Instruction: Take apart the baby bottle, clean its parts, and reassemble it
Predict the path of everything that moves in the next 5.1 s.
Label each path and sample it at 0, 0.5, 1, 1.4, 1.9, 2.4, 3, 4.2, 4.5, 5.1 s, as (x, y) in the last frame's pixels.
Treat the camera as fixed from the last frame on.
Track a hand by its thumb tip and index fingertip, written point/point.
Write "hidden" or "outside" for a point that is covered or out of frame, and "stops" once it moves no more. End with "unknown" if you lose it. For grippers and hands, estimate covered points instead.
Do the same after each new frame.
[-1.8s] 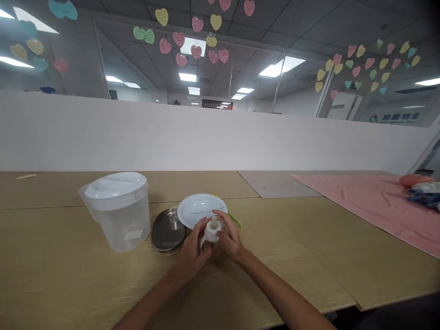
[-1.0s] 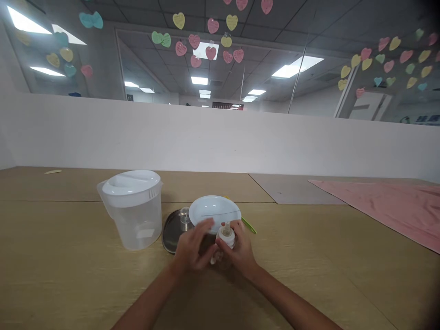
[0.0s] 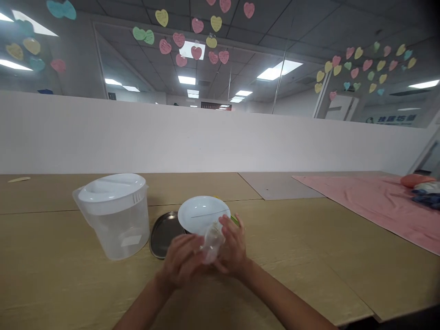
clear dome bottle cap: (211, 244) (219, 225) (213, 229) (215, 228) (216, 228) (239, 219) (220, 220) hidden hidden hidden
white screw collar ring: (217, 233) (213, 238) (213, 237) (215, 236) (214, 238) (215, 236) (214, 237) (217, 233) (231, 215) (221, 190)
clear silicone nipple: hidden hidden hidden hidden hidden (215, 229) (214, 230) (217, 226) (234, 210) (224, 187)
left hand: (200, 255)/(200, 254) (211, 252)/(206, 222) (209, 252)/(209, 224) (209, 254)/(209, 223) (211, 250)/(210, 225) (214, 251)/(213, 225) (215, 252)/(211, 226) (218, 252)/(211, 221) (218, 253)/(212, 222) (212, 250)/(211, 224)
right hand: (212, 252)/(220, 230) (212, 235)/(212, 218) (209, 240)/(209, 226) (212, 240)/(213, 222) (216, 233)/(216, 223) (230, 224)/(238, 207) (222, 219)/(221, 210) (213, 240)/(214, 217) (227, 220)/(226, 207) (220, 197)/(214, 187)

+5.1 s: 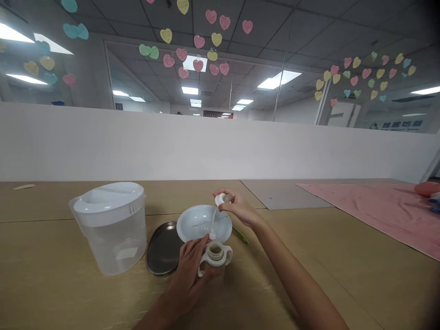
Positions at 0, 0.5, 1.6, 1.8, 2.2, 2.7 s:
white screw collar ring: (221, 200) (213, 216) (205, 222) (187, 240) (185, 251) hidden
clear silicone nipple: (224, 197) (216, 213) (209, 218) (192, 236) hidden hidden
weighted bottle straw with clear disc: (214, 220) (207, 228) hidden hidden hidden (199, 242)
left hand: (212, 267)/(210, 237) (197, 251)/(203, 237) (197, 248)/(189, 225) (193, 250)/(184, 225) (191, 256)/(189, 235) unknown
right hand: (220, 208)/(214, 197) (207, 223)/(205, 214) (197, 232)/(203, 217) (179, 244)/(191, 234) (186, 233)/(180, 234) (189, 222)/(176, 231)

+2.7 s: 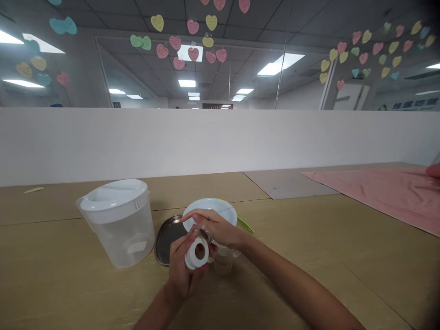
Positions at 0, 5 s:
right hand: (194, 215)/(182, 224) (242, 216)/(242, 219)

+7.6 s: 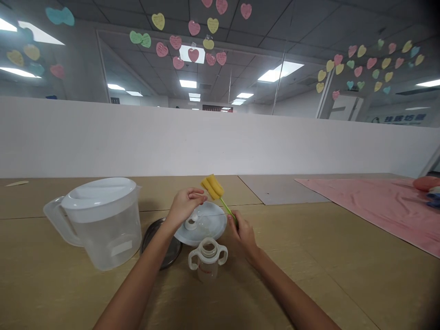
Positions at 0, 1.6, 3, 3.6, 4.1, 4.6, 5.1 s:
clear dome bottle cap: hidden hidden (202, 193) (206, 201) (169, 191) (156, 229) (158, 231)
weighted bottle straw with clear disc: (198, 211) hidden (155, 245) stops
yellow sponge brush with green handle: (221, 199) (231, 191) (215, 207) (220, 210) (231, 197) (223, 204) (221, 205)
right hand: (229, 217)/(226, 218) (238, 207)/(235, 213) (230, 222)/(228, 222) (232, 222)/(228, 225) (239, 215)/(235, 216) (234, 219)/(232, 219) (234, 220)/(231, 220)

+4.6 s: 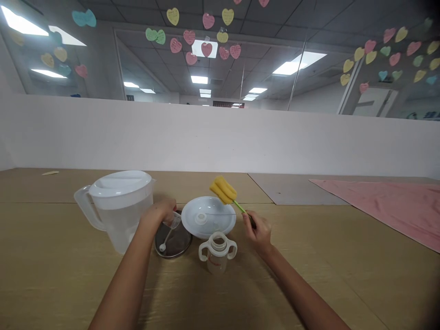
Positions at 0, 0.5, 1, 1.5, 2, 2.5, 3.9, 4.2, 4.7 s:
white screw collar ring: (201, 218) (201, 218) (201, 218) (201, 218) (201, 218) (201, 218) (208, 203) (210, 188) (171, 226)
clear silicone nipple: hidden hidden hidden hidden hidden (211, 195) (177, 240) stops
left hand: (168, 226)/(175, 215) (177, 223)/(178, 215) (200, 220)/(204, 218) (199, 230)/(206, 221) (215, 223)/(219, 222) (213, 196)/(208, 196) (210, 209)/(208, 207) (210, 193)/(209, 180) (176, 229)/(171, 225)

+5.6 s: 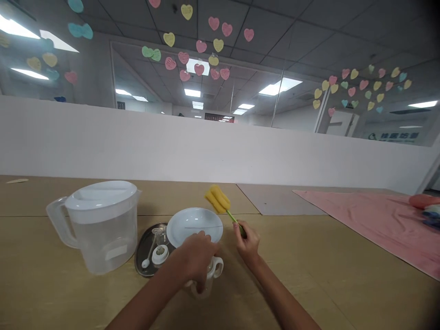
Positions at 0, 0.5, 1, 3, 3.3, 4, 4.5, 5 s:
baby bottle body with white handles: (205, 275) (177, 207) (198, 221) (198, 267) stops
weighted bottle straw with clear disc: (151, 249) (151, 249) (151, 249) (147, 252) (160, 242) (197, 208) (209, 208) (206, 202)
yellow sponge brush with green handle: (227, 211) (207, 215) (213, 226) (232, 248) stops
thin wire straw brush: (203, 227) (203, 227) hidden (201, 220) (198, 221) (227, 204) (223, 200) (217, 195)
left hand: (202, 292)/(217, 259) (186, 216)/(189, 198) (198, 218)/(209, 216) (171, 222)/(166, 222) (162, 220)/(162, 222) (197, 205)/(194, 210) (206, 210)/(205, 220) (207, 204)/(203, 214)
right hand: (237, 225)/(234, 224) (230, 231)/(226, 229) (226, 231)/(224, 230) (214, 217)/(213, 216) (191, 211)/(190, 223) (222, 187)/(224, 211) (217, 185)/(218, 207) (221, 185)/(215, 200)

